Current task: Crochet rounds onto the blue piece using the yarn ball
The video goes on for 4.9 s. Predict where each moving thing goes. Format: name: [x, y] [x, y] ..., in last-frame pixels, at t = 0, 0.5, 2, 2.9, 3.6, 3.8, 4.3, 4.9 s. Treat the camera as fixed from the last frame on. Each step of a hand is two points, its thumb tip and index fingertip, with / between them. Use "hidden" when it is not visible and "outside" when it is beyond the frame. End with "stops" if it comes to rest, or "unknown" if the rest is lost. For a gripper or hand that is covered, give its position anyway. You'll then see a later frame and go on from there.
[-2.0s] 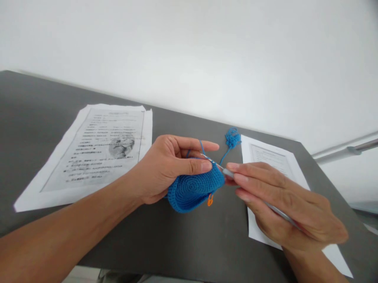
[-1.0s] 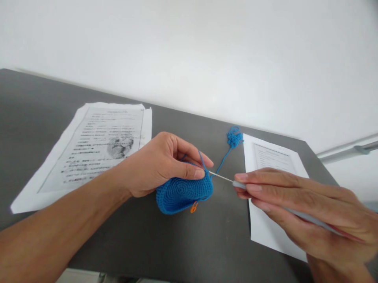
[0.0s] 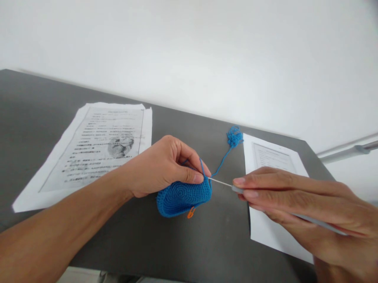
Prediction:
blue crocheted piece with orange stitch marker: [183, 197] [182, 197] [194, 196] [201, 199] [207, 192] [206, 192] [205, 196] [202, 196]
gray-handled crochet hook: [276, 205] [274, 207] [272, 181] [261, 171] [252, 170] [252, 170] [254, 175] [270, 185]
left hand: [209, 182]/[212, 181] [206, 183]/[210, 183] [222, 180]/[214, 176] [229, 180]/[213, 173] [231, 188]/[217, 175] [232, 186]/[220, 176] [236, 183]/[224, 154] [228, 183]/[220, 157]
right hand: [259, 206]/[251, 195] [261, 204]/[249, 197] [263, 181]/[255, 170] [267, 160]/[255, 166] [251, 165]/[246, 158] [250, 166]/[244, 159] [245, 175]/[242, 164] [252, 185]/[249, 175]

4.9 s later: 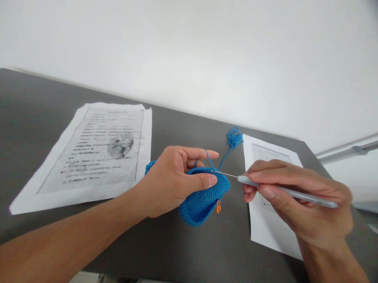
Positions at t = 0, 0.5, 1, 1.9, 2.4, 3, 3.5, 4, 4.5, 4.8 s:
blue crocheted piece with orange stitch marker: [203, 197] [204, 189] [204, 189] [202, 189] [200, 182] [197, 187] [195, 182] [201, 189] [203, 189] [199, 185]
gray-handled crochet hook: [272, 188] [266, 189] [246, 189] [234, 198] [250, 200] [267, 207] [264, 208] [251, 173] [247, 182] [236, 197]
left hand: [229, 185]/[221, 158] [220, 172]/[217, 150] [218, 170]/[215, 151] [234, 162]/[218, 146] [219, 161]/[215, 144] [215, 169]/[219, 158] [208, 167]/[214, 167] [218, 169]/[219, 164] [222, 168]/[218, 154] [227, 164]/[214, 146]
right hand: [253, 187]/[251, 177] [240, 184]/[239, 174] [224, 186]/[221, 173] [230, 203]/[212, 186] [244, 205]/[222, 185] [250, 199]/[230, 193] [249, 199]/[229, 193] [244, 167]/[236, 167] [236, 173]/[233, 172] [223, 188]/[219, 181]

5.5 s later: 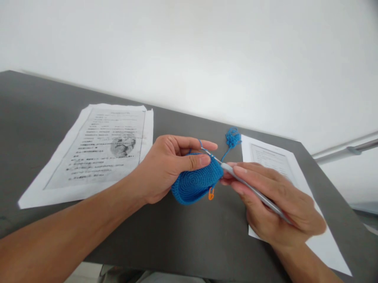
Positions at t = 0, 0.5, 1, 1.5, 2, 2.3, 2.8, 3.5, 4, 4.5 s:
blue crocheted piece with orange stitch marker: [196, 180] [192, 182] [189, 187] [191, 189] [205, 186] [205, 189] [206, 195] [204, 192] [204, 187] [207, 189]
gray-handled crochet hook: [245, 184] [262, 187] [270, 193] [259, 173] [242, 166] [244, 168] [258, 175] [263, 183] [257, 190] [248, 184]
left hand: [231, 162]/[219, 149] [214, 165]/[215, 161] [213, 175]/[211, 175] [217, 177]/[211, 177] [232, 172]/[219, 173] [233, 174]/[226, 170] [236, 185]/[223, 161] [220, 175]/[219, 156] [214, 171]/[215, 153] [217, 172]/[219, 156]
right hand: [227, 187]/[237, 170] [240, 188]/[244, 173] [249, 191]/[247, 183] [259, 168]/[250, 169] [242, 163]/[238, 159] [242, 169]/[238, 160] [252, 179]/[247, 168] [244, 184]/[242, 171] [235, 187]/[231, 177] [227, 180]/[225, 172]

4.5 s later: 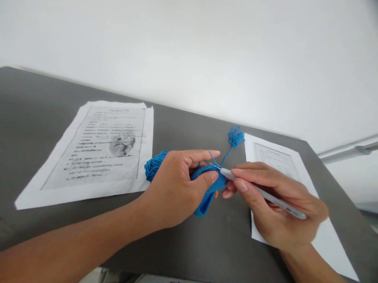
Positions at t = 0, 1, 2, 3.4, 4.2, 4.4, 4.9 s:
blue crocheted piece with orange stitch marker: [209, 191] [207, 189] [211, 203] [213, 204] [210, 199] [210, 194] [209, 190]
gray-handled crochet hook: [254, 189] [275, 200] [246, 174] [261, 179] [278, 189] [275, 191] [251, 194]
left hand: [220, 173]/[222, 157] [217, 169]/[218, 158] [230, 181]/[230, 166] [234, 186]/[225, 154] [222, 177]/[220, 154] [216, 173]/[219, 151] [214, 168]/[216, 148]
right hand: [231, 183]/[229, 175] [246, 187]/[240, 185] [253, 166]/[242, 171] [253, 180]/[248, 171] [252, 187]/[253, 177] [249, 188]/[250, 178] [231, 188]/[223, 178]

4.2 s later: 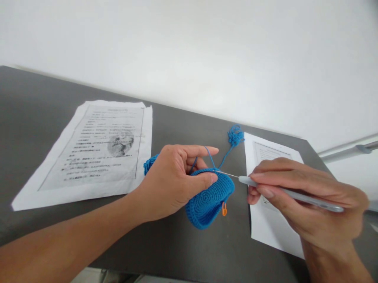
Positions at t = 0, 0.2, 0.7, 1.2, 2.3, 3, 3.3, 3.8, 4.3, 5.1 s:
blue crocheted piece with orange stitch marker: [209, 199] [209, 194] [208, 190] [208, 189] [204, 185] [198, 185] [197, 188] [196, 186] [200, 187] [201, 180]
gray-handled crochet hook: [278, 189] [275, 191] [250, 195] [251, 196] [237, 193] [262, 201] [276, 206] [278, 206] [249, 183] [241, 191]
left hand: [221, 177]/[219, 153] [215, 173]/[219, 151] [213, 167]/[215, 148] [221, 172]/[219, 144] [229, 169]/[216, 141] [214, 167]/[219, 149] [214, 174]/[224, 162] [211, 172]/[218, 168] [215, 170]/[220, 161] [219, 161]/[213, 141]
right hand: [251, 187]/[252, 177] [249, 188]/[249, 178] [231, 188]/[222, 178] [232, 192]/[234, 178] [232, 210]/[215, 180] unknown

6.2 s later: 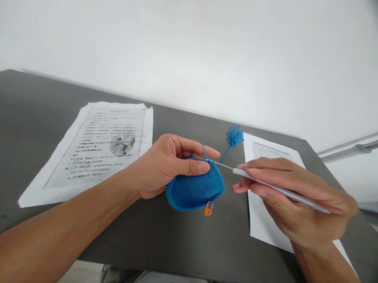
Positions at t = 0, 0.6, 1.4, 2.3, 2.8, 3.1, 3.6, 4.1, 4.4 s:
blue crocheted piece with orange stitch marker: [194, 186] [188, 188] [199, 188] [204, 188] [202, 188] [203, 180] [203, 180] [202, 183] [201, 182]
gray-handled crochet hook: [267, 185] [276, 198] [251, 168] [252, 173] [265, 180] [260, 184] [238, 194] [243, 176] [232, 194]
left hand: [215, 168]/[223, 155] [211, 178]/[215, 173] [219, 174]/[216, 173] [227, 173]/[220, 155] [219, 170]/[218, 156] [213, 165]/[215, 150] [210, 164]/[214, 151] [223, 165]/[215, 151] [223, 167]/[214, 146]
right hand: [244, 185]/[250, 171] [248, 195]/[245, 187] [252, 161]/[242, 163] [243, 175]/[242, 164] [246, 182]/[247, 171] [239, 184]/[236, 171] [225, 196]/[215, 175] [231, 173]/[231, 165] [220, 187]/[215, 171]

